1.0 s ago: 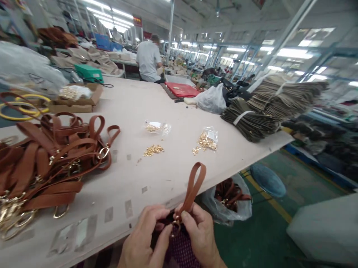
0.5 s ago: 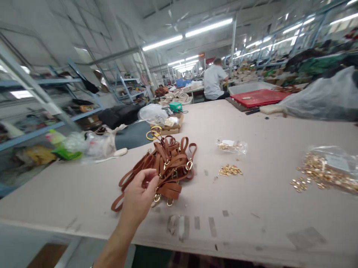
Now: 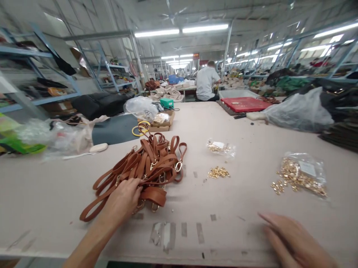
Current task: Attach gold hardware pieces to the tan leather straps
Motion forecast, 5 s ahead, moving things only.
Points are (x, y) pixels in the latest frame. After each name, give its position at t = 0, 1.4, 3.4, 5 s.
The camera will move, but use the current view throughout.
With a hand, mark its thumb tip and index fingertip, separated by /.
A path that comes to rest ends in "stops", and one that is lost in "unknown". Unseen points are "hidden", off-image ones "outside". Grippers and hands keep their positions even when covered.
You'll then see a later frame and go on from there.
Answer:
tan leather strap with gold clasp: hidden (207, 214) (231, 207) (234, 214)
left hand: (140, 187)/(144, 187) (207, 234)/(219, 234) (223, 226)/(220, 222) (217, 234)/(226, 229)

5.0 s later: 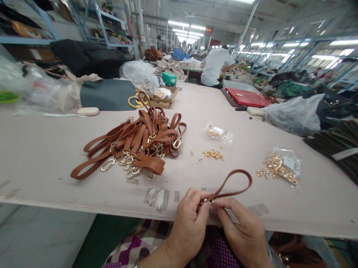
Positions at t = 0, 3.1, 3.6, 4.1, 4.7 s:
tan leather strap with gold clasp: hidden (125, 140) (123, 150) (141, 153) (207, 183)
left hand: (208, 201)/(217, 199) (125, 151)/(126, 151) (116, 175)/(121, 170) (132, 180)/(137, 172) (199, 199)/(199, 186)
right hand: (218, 206)/(213, 205) (208, 170)/(206, 161) unknown

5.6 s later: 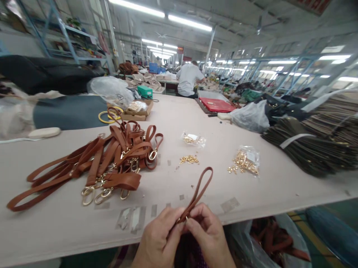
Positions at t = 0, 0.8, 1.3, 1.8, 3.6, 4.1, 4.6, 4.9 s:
tan leather strap with gold clasp: (197, 195) (194, 187) (192, 182) (190, 181) (316, 251) hidden hidden hidden
tan leather strap with gold clasp: (94, 170) (94, 170) (94, 170) (94, 170) (94, 170) (99, 164) (91, 165) (136, 169)
right hand: (188, 220)/(190, 223) (225, 179)/(225, 179) (232, 171)/(230, 170) (223, 177)/(223, 178) (296, 245)/(290, 249) (245, 209)/(241, 205) (192, 187)/(194, 190) (188, 183)/(186, 188)

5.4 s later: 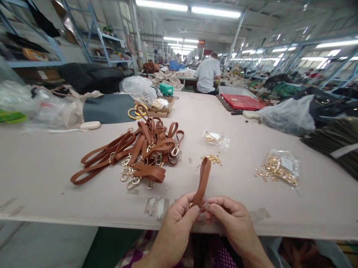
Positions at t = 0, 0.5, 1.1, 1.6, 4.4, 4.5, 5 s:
tan leather strap with gold clasp: (202, 183) (213, 193) (228, 205) (214, 184) hidden hidden hidden
tan leather strap with gold clasp: (150, 173) (150, 173) (150, 173) (150, 173) (151, 173) (149, 172) (154, 164)
left hand: (201, 204)/(207, 194) (210, 220)/(220, 207) (216, 228)/(218, 215) (203, 202)/(201, 192) (140, 177)/(142, 171) (141, 177)/(141, 171) (137, 171)/(142, 172)
right hand: (208, 205)/(205, 208) (209, 218)/(206, 220) (223, 220)/(228, 222) (258, 175)/(251, 171) (305, 228)/(303, 221) (249, 197)/(244, 188) (223, 172)/(220, 167)

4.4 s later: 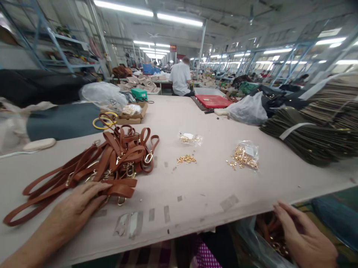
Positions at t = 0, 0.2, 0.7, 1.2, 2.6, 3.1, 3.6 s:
tan leather strap with gold clasp: (119, 188) (115, 188) (117, 178) (100, 162) (191, 198) (186, 185) (179, 180)
left hand: (105, 196)/(110, 189) (107, 196)/(109, 189) (101, 191)/(109, 189) (100, 191)/(111, 188) (188, 225)/(193, 210) (174, 201)/(173, 191) (177, 201)/(175, 201)
right hand: (264, 205)/(263, 199) (220, 190)/(216, 182) (198, 170)/(196, 166) unknown

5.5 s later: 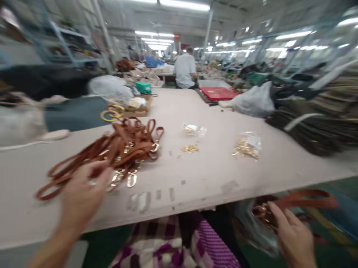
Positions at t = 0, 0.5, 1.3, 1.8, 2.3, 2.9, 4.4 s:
tan leather strap with gold clasp: hidden hidden (97, 149) (168, 170) (186, 176) (191, 182) (190, 171)

